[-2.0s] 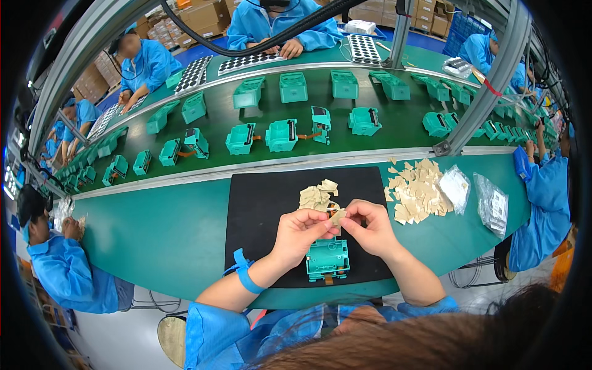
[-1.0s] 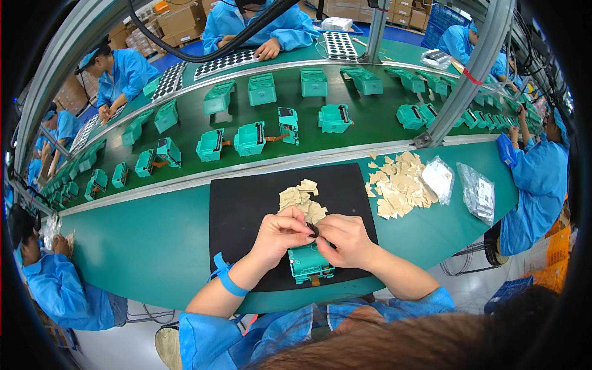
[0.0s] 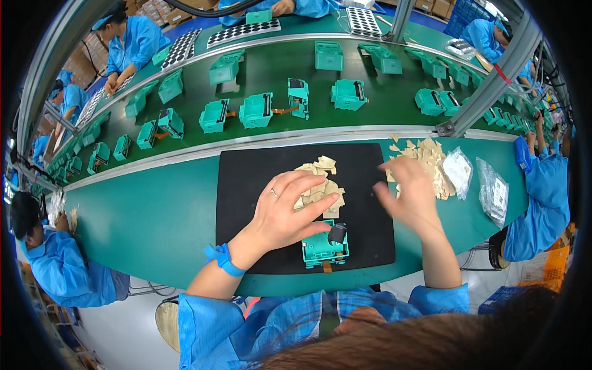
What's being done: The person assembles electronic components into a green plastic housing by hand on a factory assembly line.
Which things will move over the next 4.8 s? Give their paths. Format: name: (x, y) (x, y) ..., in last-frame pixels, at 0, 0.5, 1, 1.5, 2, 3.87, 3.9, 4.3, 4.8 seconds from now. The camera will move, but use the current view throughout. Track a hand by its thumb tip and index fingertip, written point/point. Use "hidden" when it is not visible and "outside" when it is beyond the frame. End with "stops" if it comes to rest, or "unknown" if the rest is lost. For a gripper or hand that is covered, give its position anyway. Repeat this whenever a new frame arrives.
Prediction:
green plastic housing: (325, 247) (333, 240) (340, 237) (341, 236) (344, 233) (346, 213) (346, 213) (350, 211) (349, 209)
black adhesive flex circuit: (338, 233) (361, 221) (356, 224) (357, 221) hidden (356, 232) stops
left hand: (324, 227)/(334, 199) (324, 253)/(340, 229) (336, 258)/(340, 228) (337, 256)/(337, 227) (340, 254)/(343, 225) (335, 228)/(336, 230) (335, 229)/(336, 230) (334, 228)/(341, 226) (336, 228)/(338, 223)
right hand: (382, 194)/(386, 177) (366, 219)/(363, 213) (354, 219)/(357, 218) (352, 222)/(356, 222) unknown

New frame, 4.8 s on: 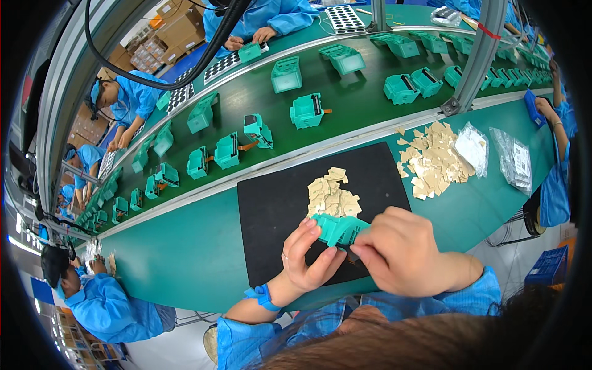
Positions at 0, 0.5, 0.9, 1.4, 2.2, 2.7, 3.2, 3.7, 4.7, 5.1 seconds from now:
green plastic housing: (340, 231) (343, 235) (341, 234) (340, 234) (334, 217) (327, 115) (318, 119) stops
green plastic housing: (453, 76) (453, 76) (453, 76) (453, 76) (453, 76) (453, 76) (442, 82) (387, 137) (369, 237) (369, 237)
black adhesive flex circuit: (350, 252) (347, 242) (347, 240) (346, 239) (339, 223) hidden hidden hidden hidden hidden
black adhesive flex circuit: hidden hidden hidden hidden hidden hidden hidden hidden (338, 197) (361, 202)
left hand: (342, 246)/(336, 246) (345, 249)/(333, 242) (344, 247)/(332, 240) (344, 247)/(332, 239) (343, 236)/(325, 226) (338, 228)/(323, 211) (340, 231)/(340, 221) (340, 233)/(336, 215) (335, 204)/(338, 196) (357, 202)/(363, 193)
right hand: (362, 245)/(367, 240) (352, 231)/(356, 232) (350, 229)/(356, 229) (347, 232)/(353, 220) (335, 228)/(325, 185) (326, 100)/(338, 96) (435, 97)/(435, 94) (403, 134)/(407, 129) (356, 180)/(357, 178) (365, 198)/(366, 187)

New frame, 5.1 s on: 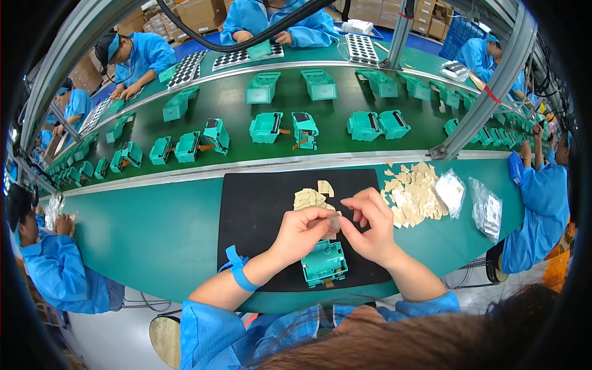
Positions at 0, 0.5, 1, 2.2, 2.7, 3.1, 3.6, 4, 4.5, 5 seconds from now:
green plastic housing: (324, 263) (324, 263) (324, 263) (324, 263) (324, 263) (324, 263) (324, 263) (324, 263) (350, 272) (360, 280)
black adhesive flex circuit: (334, 222) (336, 221) (352, 218) (368, 223) (368, 222) (370, 221) (379, 216) (385, 237) (396, 227) (392, 238)
left hand: (330, 221)/(338, 213) (333, 226)/(334, 221) (339, 227)/(342, 222) (362, 229)/(364, 223) (364, 232)/(367, 226) (366, 230)/(370, 224) (370, 229)/(372, 221) (373, 233)/(387, 209) (373, 269)/(384, 242) (378, 271)/(381, 242)
right hand: (340, 218)/(344, 207) (345, 228)/(344, 219) (372, 212)/(373, 210) (368, 228)/(373, 225) (372, 228)/(377, 226) (375, 228)/(379, 226) (419, 199)/(419, 203) (397, 226)/(399, 211) (398, 228)/(400, 224) (389, 236)/(393, 235)

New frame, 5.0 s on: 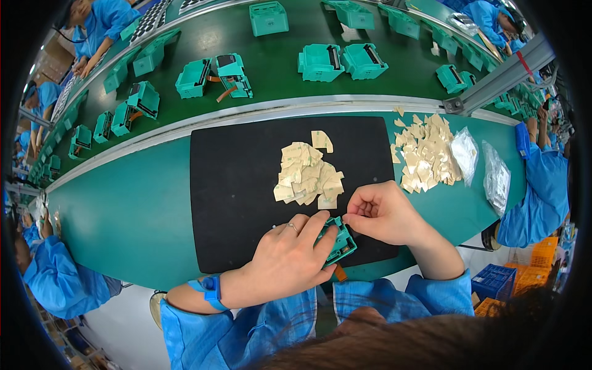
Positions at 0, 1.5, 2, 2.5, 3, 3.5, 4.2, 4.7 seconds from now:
green plastic housing: (335, 240) (342, 236) (343, 236) (337, 230) (333, 204) (329, 192) (324, 196) (326, 198)
black adhesive flex circuit: (350, 222) (349, 215) (350, 216) (345, 205) hidden hidden (341, 213) (340, 210)
left hand: (326, 264)/(332, 229) (333, 256)/(341, 223) (333, 255)/(343, 223) (328, 251)/(339, 215) (328, 222)/(336, 212) (321, 203)/(323, 211) (322, 211)/(323, 214) (323, 212)/(323, 214)
right hand: (347, 219)/(353, 218) (351, 214)/(353, 213) (351, 216)/(353, 214) (347, 207)/(348, 206) (359, 227)/(367, 213) (350, 217)/(365, 193) (346, 202)/(352, 202) (345, 198)/(349, 199)

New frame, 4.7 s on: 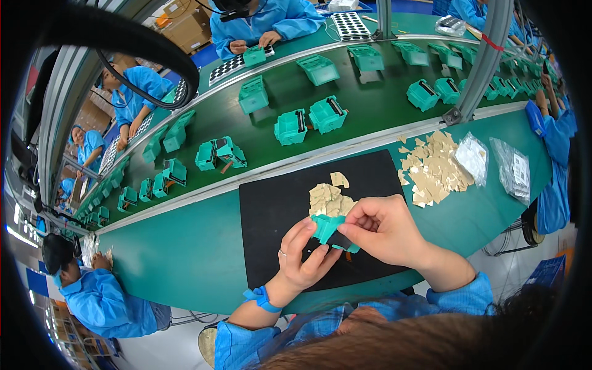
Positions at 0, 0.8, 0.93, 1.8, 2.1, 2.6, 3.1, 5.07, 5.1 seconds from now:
green plastic housing: (333, 232) (335, 230) (335, 229) (373, 125) (376, 105) (371, 118) stops
green plastic housing: (448, 90) (448, 90) (448, 90) (448, 90) (448, 90) (440, 93) (448, 97) (374, 262) (372, 259)
right hand: (342, 229)/(348, 229) (345, 225)/(350, 225) (344, 224)/(350, 223) (361, 128)/(358, 119) (368, 89)/(380, 86) (433, 104)/(438, 95) (443, 115)/(446, 107) (456, 251)/(447, 229) (474, 265)/(469, 241)

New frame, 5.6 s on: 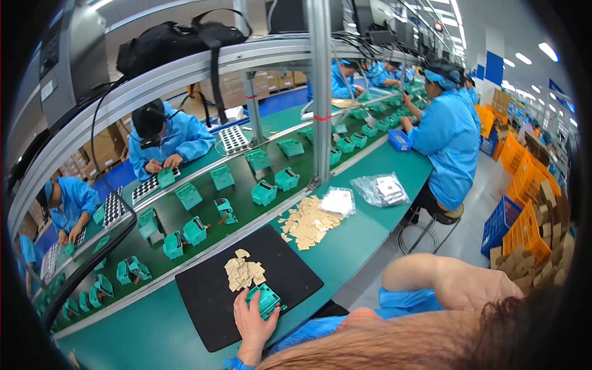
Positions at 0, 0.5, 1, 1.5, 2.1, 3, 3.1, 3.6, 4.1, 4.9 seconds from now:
black adhesive flex circuit: hidden hidden hidden hidden hidden (248, 263) (251, 266) (250, 267) (248, 263) (263, 256)
left hand: (276, 311)/(258, 295) (274, 312)/(257, 293) (263, 311)/(257, 305) (281, 309)/(267, 291) (279, 311)/(262, 292) (251, 269)/(245, 256) (253, 270)/(251, 263) (249, 278)/(249, 272) (248, 269)/(247, 265) (258, 264)/(258, 261)
right hand: (510, 308)/(522, 326) (344, 280)/(299, 284) (286, 252)/(286, 263) (366, 183)/(345, 172) (261, 252)/(261, 248) (253, 264)/(246, 251) (255, 264)/(251, 255) (261, 275)/(258, 271) (291, 225)/(291, 227) (267, 255)/(270, 252)

